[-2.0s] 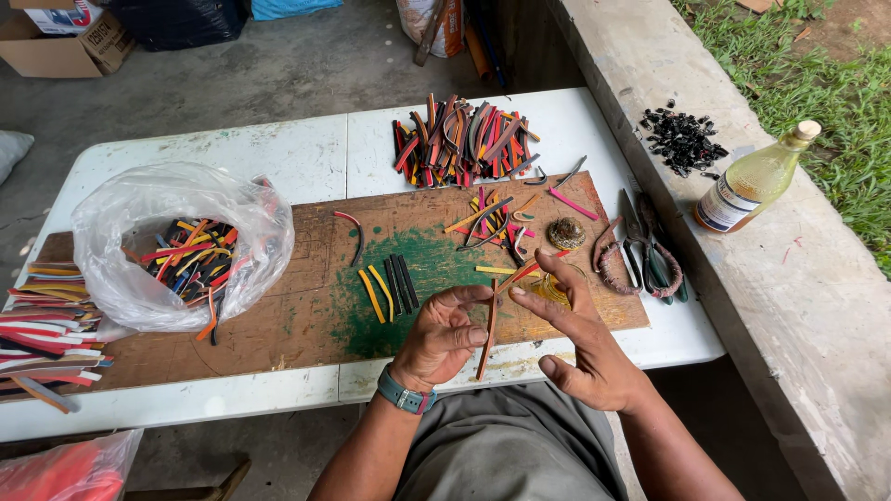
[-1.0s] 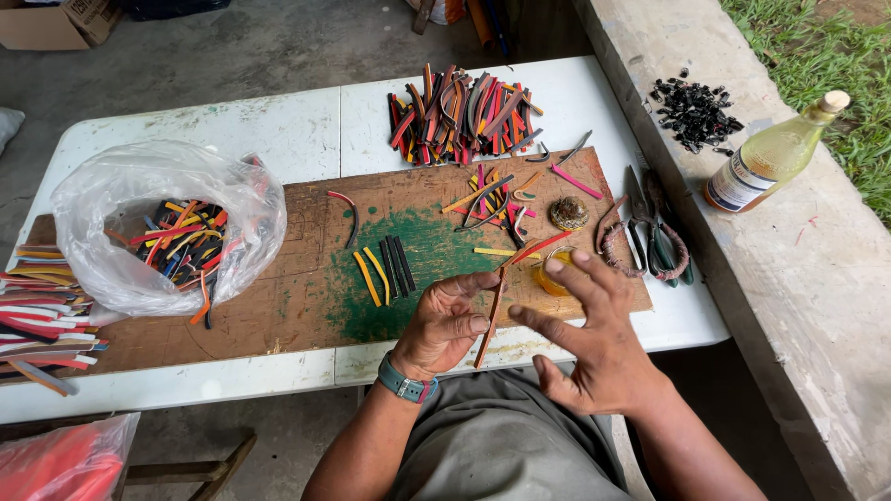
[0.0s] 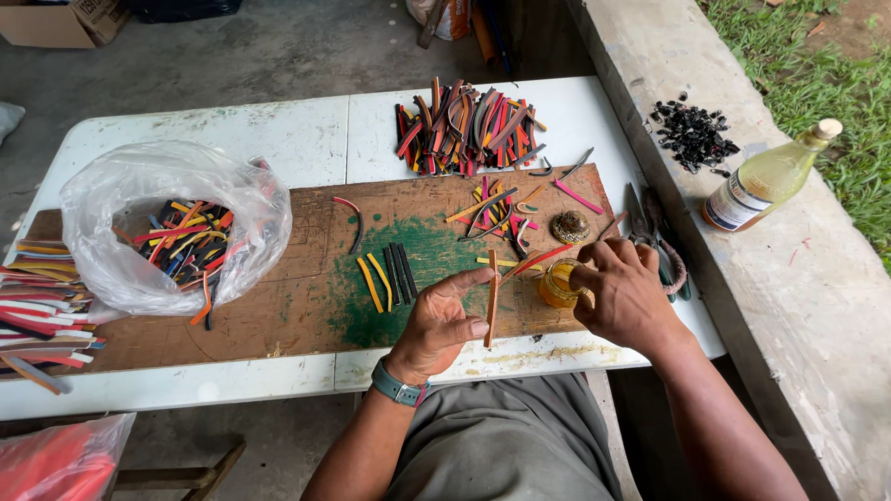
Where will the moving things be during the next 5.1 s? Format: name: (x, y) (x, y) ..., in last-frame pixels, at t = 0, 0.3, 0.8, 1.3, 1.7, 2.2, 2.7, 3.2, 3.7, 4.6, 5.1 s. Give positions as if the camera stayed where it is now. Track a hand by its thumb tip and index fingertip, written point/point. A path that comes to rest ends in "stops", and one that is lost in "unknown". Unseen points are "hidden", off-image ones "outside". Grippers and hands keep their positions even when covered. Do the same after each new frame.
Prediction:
orange strip: (493, 299) (486, 294) (497, 302) (493, 296) (493, 296) (358, 288) stops
brown strip: hidden hidden hidden hidden hidden hidden hidden (510, 243) (478, 273) (499, 320) (493, 319)
left hand: (483, 326)/(491, 276) (478, 327)/(483, 267) (482, 335)/(495, 273) (481, 330)/(488, 269) (482, 328)/(490, 268) (367, 309)/(356, 267) (396, 276)/(392, 259) (492, 261)/(498, 242) (471, 287)/(475, 267) (491, 321)/(501, 281) (485, 321)/(497, 282)
right hand: (579, 302)/(576, 283) (534, 382)/(517, 318) (526, 364)/(509, 304) (520, 380)/(499, 330) (512, 381)/(496, 336) (577, 337)/(578, 291) (591, 314)/(585, 274) (568, 315)/(562, 280) (584, 330)/(573, 284) (543, 348)/(529, 266) (530, 346)/(521, 276)

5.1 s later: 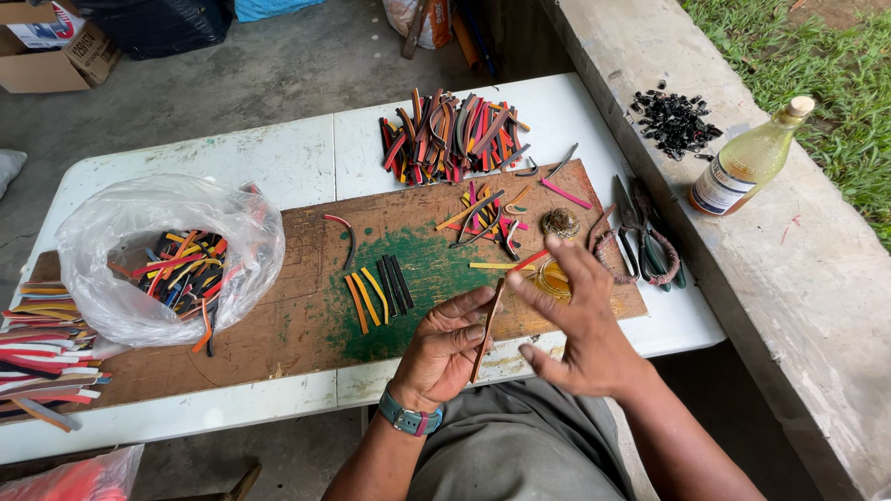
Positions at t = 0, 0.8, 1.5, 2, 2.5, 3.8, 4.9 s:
brown strip: (487, 330) (484, 330) (485, 324) (487, 328) (483, 329) (474, 313) (346, 310)
left hand: (479, 332)/(488, 293) (478, 332)/(483, 305) (476, 343)/(483, 297) (478, 348)/(486, 299) (476, 347)/(482, 301) (472, 346)/(472, 292) (359, 331)/(350, 293)
right hand: (524, 355)/(508, 285) (517, 370)/(505, 309) (518, 390)/(503, 333) (518, 394)/(501, 338) (508, 371)/(500, 317) (499, 381)/(488, 322) (577, 346)/(578, 290)

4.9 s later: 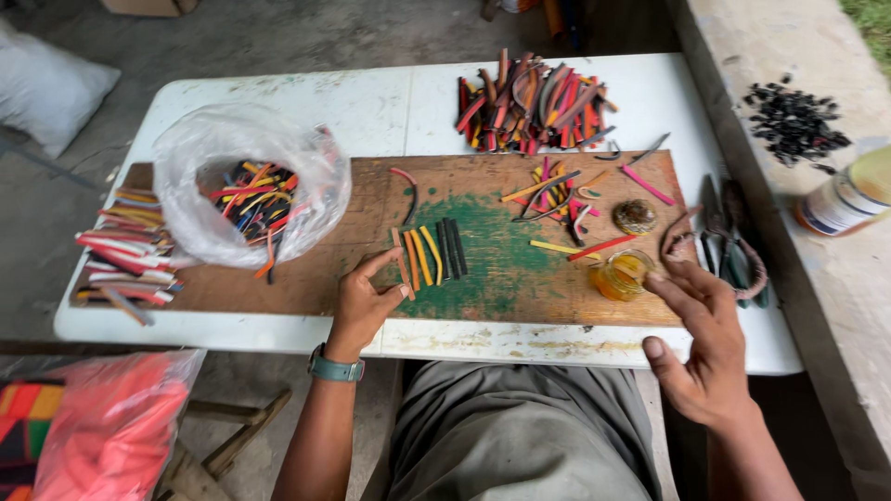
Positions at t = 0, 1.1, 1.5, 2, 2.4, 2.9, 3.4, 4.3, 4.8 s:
left hand: (407, 287)/(403, 247) (387, 223)/(379, 213) (397, 182)/(403, 164) (573, 304)/(569, 260) (547, 344)/(542, 294) (585, 313)/(584, 271) (602, 304)/(596, 268) (593, 311)/(573, 267) (559, 294)/(553, 260)
right hand: (645, 337)/(656, 280) (676, 310)/(700, 265) (675, 310)/(701, 265) (606, 322)/(630, 273) (654, 307)/(682, 267) (604, 314)/(611, 274) (635, 293)/(635, 250) (602, 314)/(625, 269) (681, 317)/(696, 276)

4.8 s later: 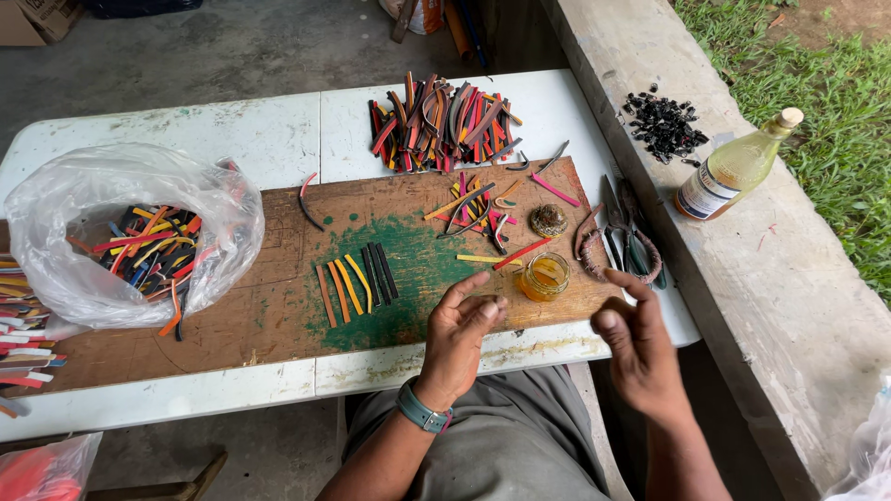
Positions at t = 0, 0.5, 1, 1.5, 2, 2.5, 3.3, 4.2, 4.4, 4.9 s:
yellow strip: (486, 259) (489, 257) (498, 255) (480, 277) (477, 296) (483, 311) (494, 329) stops
left hand: (492, 308)/(484, 275) (495, 277)/(491, 273) (487, 268)/(483, 264) (483, 291)/(485, 277) (477, 309)/(478, 281) (473, 325)/(479, 278) (483, 336)/(494, 286) (483, 342)/(491, 297) stops
right hand: (602, 317)/(610, 278) (586, 306)/(594, 270) (569, 304)/(558, 275) (561, 307)/(550, 273) (561, 310)/(550, 269) (556, 347)/(546, 279) (526, 350)/(514, 287) (550, 331)/(544, 271) (536, 364)/(518, 283) (528, 365)/(511, 298)

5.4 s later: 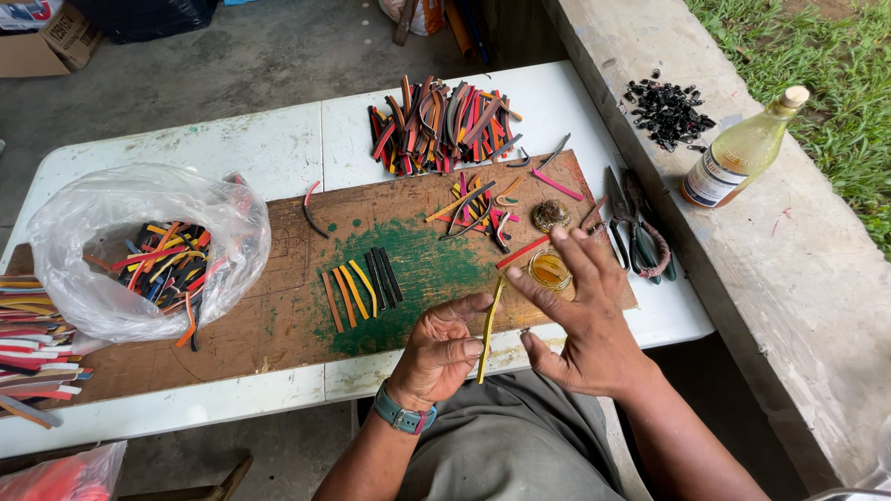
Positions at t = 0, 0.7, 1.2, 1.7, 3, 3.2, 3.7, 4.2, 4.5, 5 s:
yellow strip: (489, 331) (481, 316) (473, 307) (464, 289) (466, 301) (439, 298) (326, 294) (323, 305) stops
left hand: (477, 346)/(488, 299) (469, 336)/(476, 291) (466, 327)/(468, 290) (465, 322)/(459, 274) (457, 344)/(459, 284) (437, 337)/(433, 284) (344, 328)/(323, 290) (323, 326)/(303, 295) (340, 276)/(328, 260) (443, 204)/(441, 205)
right hand: (527, 342)/(513, 283) (512, 379)/(497, 328) (513, 396)/(492, 336) (493, 391)/(476, 313) (492, 401)/(474, 348) (524, 365)/(538, 288) (641, 439)/(588, 407) (566, 333)/(587, 271) (575, 302)/(572, 254) (551, 307)/(545, 273)

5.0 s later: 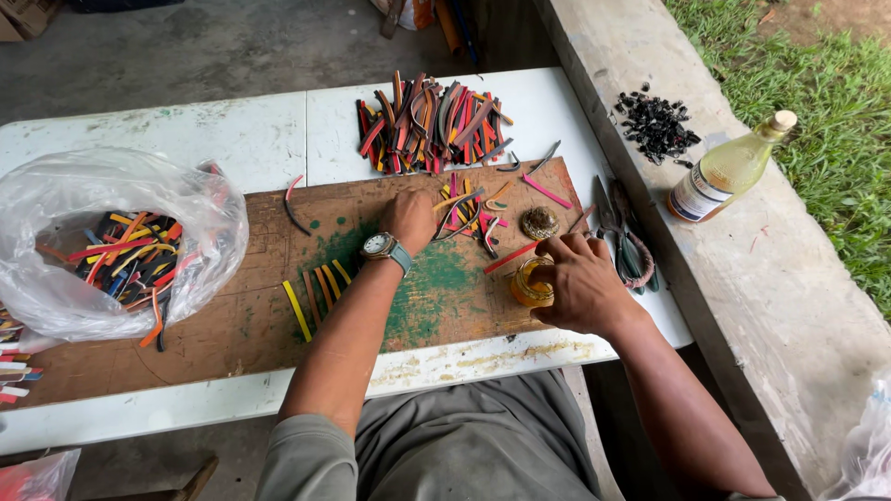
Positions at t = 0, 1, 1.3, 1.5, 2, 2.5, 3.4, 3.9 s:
golden-orange strip: (444, 203) (478, 284) (491, 308) (491, 320) (488, 332) (482, 340) (464, 321) (469, 326)
left hand: (431, 209)/(429, 210) (463, 294)/(467, 278) (474, 322)/(477, 288) (477, 332)/(484, 285) (471, 341)/(482, 289) (471, 344)/(481, 294) (453, 347)/(459, 294) (458, 349)/(466, 296)
right hand: (537, 319)/(531, 284) (533, 338)/(535, 280) (540, 353)/(526, 282) (539, 360)/(520, 283) (519, 371)/(504, 296) (512, 377)/(496, 310) (531, 349)/(521, 294) (502, 390)/(480, 323)

